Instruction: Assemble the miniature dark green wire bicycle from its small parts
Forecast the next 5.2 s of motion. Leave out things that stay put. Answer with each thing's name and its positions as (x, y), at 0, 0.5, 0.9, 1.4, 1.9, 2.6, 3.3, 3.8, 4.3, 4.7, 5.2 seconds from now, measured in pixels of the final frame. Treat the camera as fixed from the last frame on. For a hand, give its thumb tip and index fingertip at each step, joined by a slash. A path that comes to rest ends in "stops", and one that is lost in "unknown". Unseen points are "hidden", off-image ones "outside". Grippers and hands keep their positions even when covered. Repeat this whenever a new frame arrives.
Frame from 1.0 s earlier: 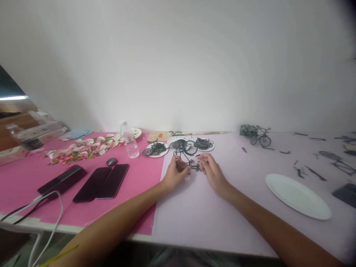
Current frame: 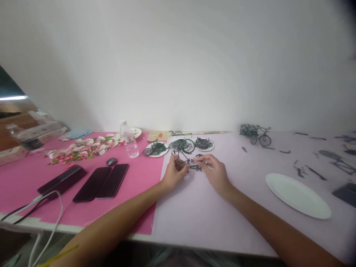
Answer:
left hand: (189, 164)/(180, 162) (189, 164)/(180, 162) (190, 164)/(180, 162) (190, 165)/(180, 163) (189, 165)/(180, 162) (188, 164)/(180, 162) (189, 165)/(188, 164) stops
right hand: (198, 161)/(199, 160) (198, 163)/(200, 163) (198, 163)/(198, 164) (198, 162)/(199, 163) (197, 164)/(197, 165) (197, 163)/(195, 163) (198, 160)/(205, 169) (198, 164)/(200, 164) (197, 163)/(200, 167) (197, 164)/(198, 165) (197, 162)/(202, 169)

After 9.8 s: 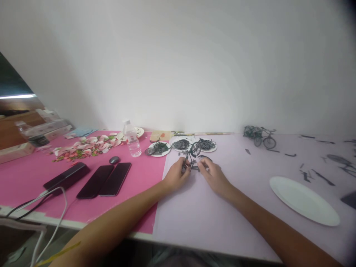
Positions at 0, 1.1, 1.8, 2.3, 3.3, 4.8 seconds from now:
left hand: (190, 168)/(189, 165) (186, 161)/(185, 160) (186, 160)/(186, 159) (186, 160)/(186, 160) (191, 166)/(192, 165) (192, 168)/(194, 168)
right hand: (199, 162)/(201, 168) (200, 160)/(202, 169) (195, 170)/(195, 159) (195, 170)/(197, 169) (195, 166)/(205, 168) (198, 165)/(206, 167)

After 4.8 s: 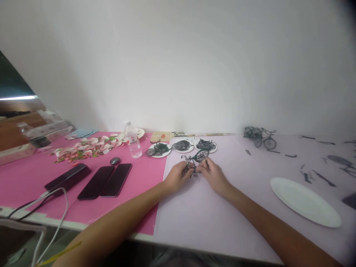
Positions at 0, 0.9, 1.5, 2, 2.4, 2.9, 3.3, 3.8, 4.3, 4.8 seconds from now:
small thin metal screwdriver: hidden (199, 165) (200, 164) (209, 158) (210, 159) (209, 161) stops
right hand: (199, 165)/(206, 168) (196, 173)/(204, 173) (195, 174)/(203, 172) (197, 165)/(208, 167) (197, 166)/(205, 167) (197, 168)/(200, 166) (196, 170)/(200, 168) (198, 166)/(203, 168) (198, 165)/(207, 168) (198, 163)/(207, 167)

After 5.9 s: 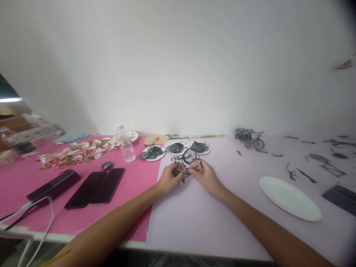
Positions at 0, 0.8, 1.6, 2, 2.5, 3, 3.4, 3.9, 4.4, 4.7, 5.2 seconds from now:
right hand: (190, 168)/(201, 169) (190, 170)/(200, 171) (190, 170)/(199, 171) (190, 169)/(199, 172) (190, 169)/(197, 171) (191, 170)/(199, 172) (190, 170)/(198, 172) (190, 170)/(192, 171) (189, 171)/(194, 172) (190, 170)/(199, 174) (189, 170)/(203, 171)

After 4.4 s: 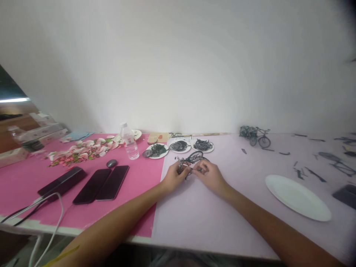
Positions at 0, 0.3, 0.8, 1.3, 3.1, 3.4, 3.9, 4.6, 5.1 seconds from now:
miniature dark green wire bicycle: (189, 162) (187, 163) (186, 162) (187, 162) (182, 159) (182, 159) (181, 159) (183, 159) (185, 162)
small thin metal screwdriver: hidden hidden (203, 162) (204, 162) hidden (197, 161) (199, 165) (203, 171) (203, 170)
left hand: (191, 167)/(189, 165) (190, 166)/(190, 167) (191, 168)/(191, 170) (190, 166)/(193, 166) (185, 162)/(186, 162) (186, 162)/(186, 162) (185, 162)/(185, 162) (186, 163)/(187, 163) (189, 165)/(189, 164)
right hand: (193, 169)/(198, 171) (194, 169)/(203, 172) (193, 168)/(208, 169) (192, 167)/(205, 169) (199, 169)/(204, 171) (201, 163)/(206, 166) (200, 164)/(205, 167) (194, 171)/(205, 169) (193, 170)/(205, 169)

